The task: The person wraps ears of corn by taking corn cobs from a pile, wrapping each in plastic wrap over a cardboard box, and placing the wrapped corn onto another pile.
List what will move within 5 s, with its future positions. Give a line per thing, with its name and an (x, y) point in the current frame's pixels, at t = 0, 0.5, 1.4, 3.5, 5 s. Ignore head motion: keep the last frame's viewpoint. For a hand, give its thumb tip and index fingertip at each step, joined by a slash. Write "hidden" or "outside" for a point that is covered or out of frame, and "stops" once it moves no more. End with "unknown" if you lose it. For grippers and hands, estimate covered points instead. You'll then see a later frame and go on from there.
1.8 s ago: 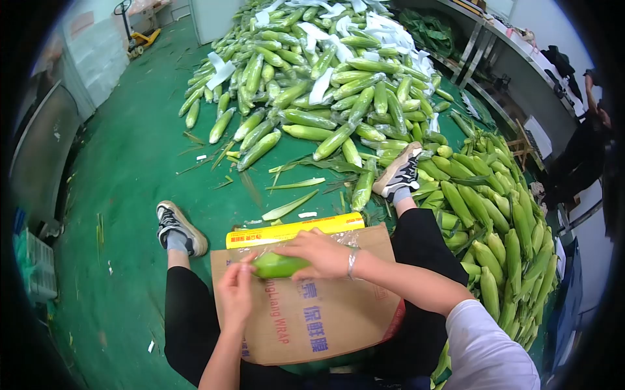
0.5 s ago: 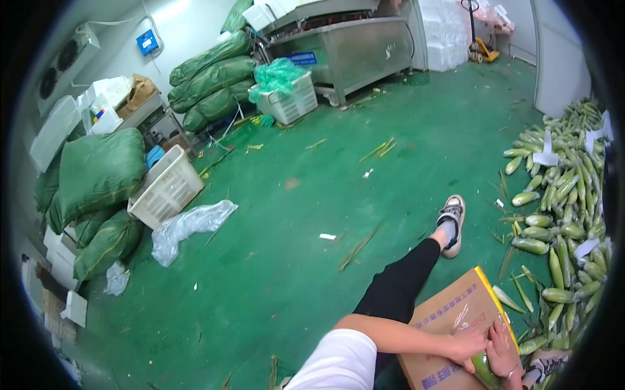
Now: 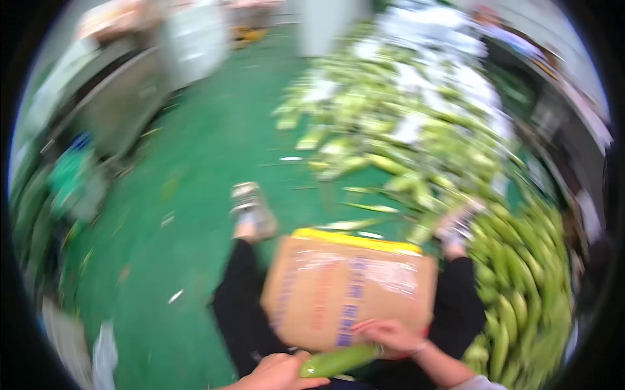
ear of corn: (337, 362) (443, 230) hidden hidden hidden
ear of corn: hidden hidden (331, 270) (393, 271) (396, 159)
left hand: (326, 384)/(312, 362) (448, 208)/(444, 216) (297, 252)/(301, 256) (460, 207)/(454, 215) (337, 324)/(345, 299)
right hand: (371, 329)/(362, 325) (461, 273)/(465, 267) (358, 277)/(358, 252) (453, 283)/(453, 281) (412, 299)/(408, 297)

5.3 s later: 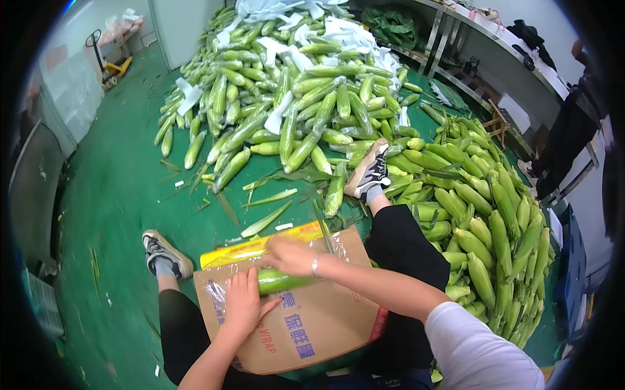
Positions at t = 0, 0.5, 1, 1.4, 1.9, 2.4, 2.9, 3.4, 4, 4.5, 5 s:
ear of corn: (280, 280) (302, 310) (328, 344) (299, 119) (274, 172) (249, 232) stops
ear of corn: hidden hidden hidden (414, 187) (481, 137) (267, 272) (283, 278) (284, 310) (327, 359) (326, 347) (260, 104)

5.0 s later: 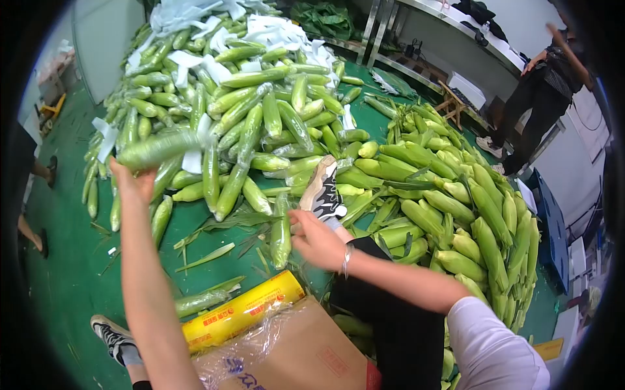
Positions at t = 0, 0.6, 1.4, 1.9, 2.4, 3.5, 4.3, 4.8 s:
ear of corn: (202, 301) (160, 198) hidden hidden hidden hidden hidden hidden
ear of corn: (280, 234) (218, 159) hidden hidden hidden hidden hidden hidden
ear of corn: (311, 175) (311, 175) (311, 175) hidden hidden outside outside (275, 354)
ear of corn: hidden hidden (337, 197) (403, 243) stops
left hand: (117, 160)/(142, 156) (163, 219)/(154, 206) (174, 325)/(172, 323) unknown
right hand: (294, 242)/(289, 221) (222, 177)/(231, 152) (331, 210)/(335, 189) unknown

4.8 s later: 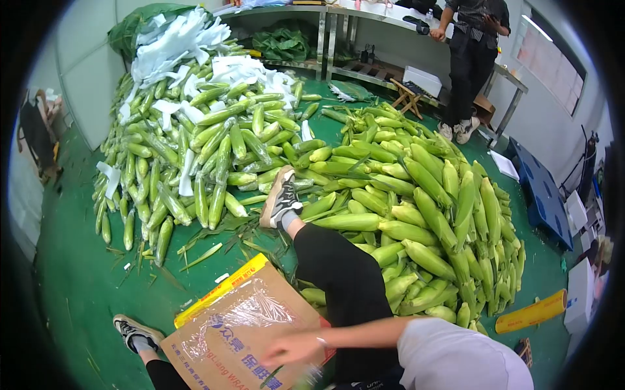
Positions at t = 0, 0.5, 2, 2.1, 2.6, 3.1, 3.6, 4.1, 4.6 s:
ear of corn: (227, 279) (229, 211) hidden hidden hidden hidden hidden hidden hidden
ear of corn: (350, 222) (350, 222) (283, 367) (280, 366) (267, 358) (313, 388) (226, 192) hidden hidden
ear of corn: hidden hidden hidden hidden hidden hidden hidden (312, 182) (212, 314)

